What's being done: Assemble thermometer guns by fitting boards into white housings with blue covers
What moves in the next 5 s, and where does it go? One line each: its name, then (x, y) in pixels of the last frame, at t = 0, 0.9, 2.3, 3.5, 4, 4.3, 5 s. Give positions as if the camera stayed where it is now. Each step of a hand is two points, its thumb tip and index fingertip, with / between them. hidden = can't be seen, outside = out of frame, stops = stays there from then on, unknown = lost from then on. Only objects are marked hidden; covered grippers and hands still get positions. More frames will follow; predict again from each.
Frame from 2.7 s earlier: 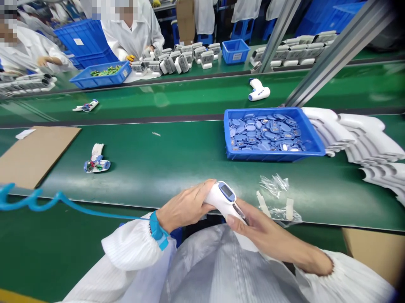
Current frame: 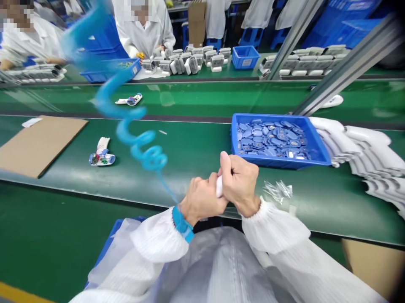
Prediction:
white thermometer gun with blue display: (221, 185) (212, 158) (231, 186) (226, 200) (203, 112) (296, 82) (296, 82)
white housing half with circuit board: (130, 100) (130, 100) (130, 100) (130, 100) (130, 100) (211, 85) (282, 144)
left hand: (227, 194)/(219, 184) (220, 159)/(213, 159) (227, 163)/(218, 181) (233, 173)/(222, 183) (189, 105)/(184, 118) (200, 85)/(194, 90) (241, 183)/(234, 163)
right hand: (224, 155)/(223, 179) (249, 139)/(240, 135) (240, 192)/(236, 190) (227, 204)/(223, 198) (256, 182)/(252, 169) unknown

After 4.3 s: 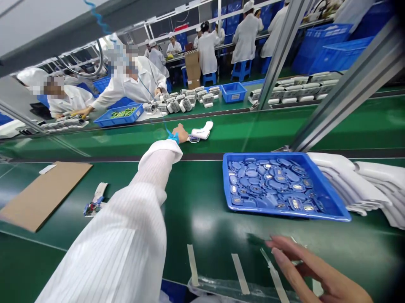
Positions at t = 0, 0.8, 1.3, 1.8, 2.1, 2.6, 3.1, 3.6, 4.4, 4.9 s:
white housing half with circuit board: (192, 139) (252, 244) outside outside (283, 300) (260, 293) (242, 290) outside (184, 249) (209, 258)
white housing shell: hidden hidden outside outside outside (316, 294) (233, 271) (202, 283) (190, 232) (213, 240)
stack of white housing shells: outside outside outside outside outside (396, 283) stops
left hand: (191, 127)/(186, 131) (233, 258)/(223, 227) (279, 290)/(268, 277) (242, 237)/(227, 224) (244, 241)/(230, 226) (252, 244)/(250, 238) (251, 275)/(234, 250) (229, 272)/(222, 257) (190, 235)/(189, 226) (224, 241)/(221, 225)

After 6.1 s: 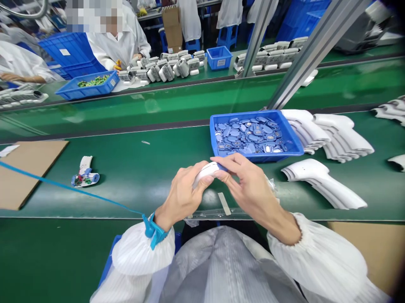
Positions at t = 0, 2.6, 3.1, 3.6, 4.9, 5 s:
white housing half with circuit board: (206, 173) (180, 95) stops
white housing half with circuit board: (85, 175) hidden (241, 166) (241, 191) (232, 185) (233, 185)
white housing shell: (206, 171) (179, 94) stops
right hand: (216, 171)/(210, 163) (199, 199)/(196, 198) (242, 173)/(239, 166) (258, 197)/(246, 185) unknown

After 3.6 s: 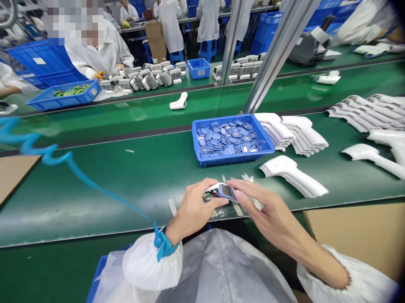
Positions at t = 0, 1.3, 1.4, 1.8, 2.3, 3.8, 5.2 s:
white housing half with circuit board: (223, 192) (212, 186) (213, 186) (212, 190) (206, 198) (172, 173) (202, 182)
white housing shell: (291, 169) hidden hidden (216, 192) (207, 199) (172, 171) (203, 182)
left hand: (228, 201)/(226, 191) (205, 175)/(211, 183) (204, 174)/(212, 182) (220, 193)/(215, 185) (222, 204)/(220, 198) (178, 178)/(176, 175) (202, 183)/(200, 182)

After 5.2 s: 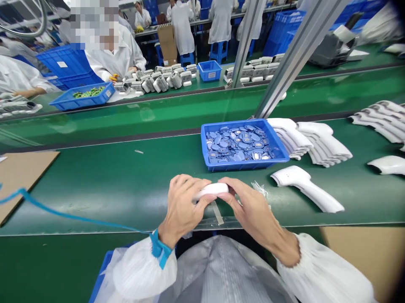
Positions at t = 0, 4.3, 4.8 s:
white housing half with circuit board: (212, 191) (229, 105) (229, 105)
white housing shell: (212, 189) (230, 105) (230, 105)
stack of white housing shells: (387, 166) outside (401, 171)
right hand: (221, 192)/(216, 186) outside (386, 185)/outside

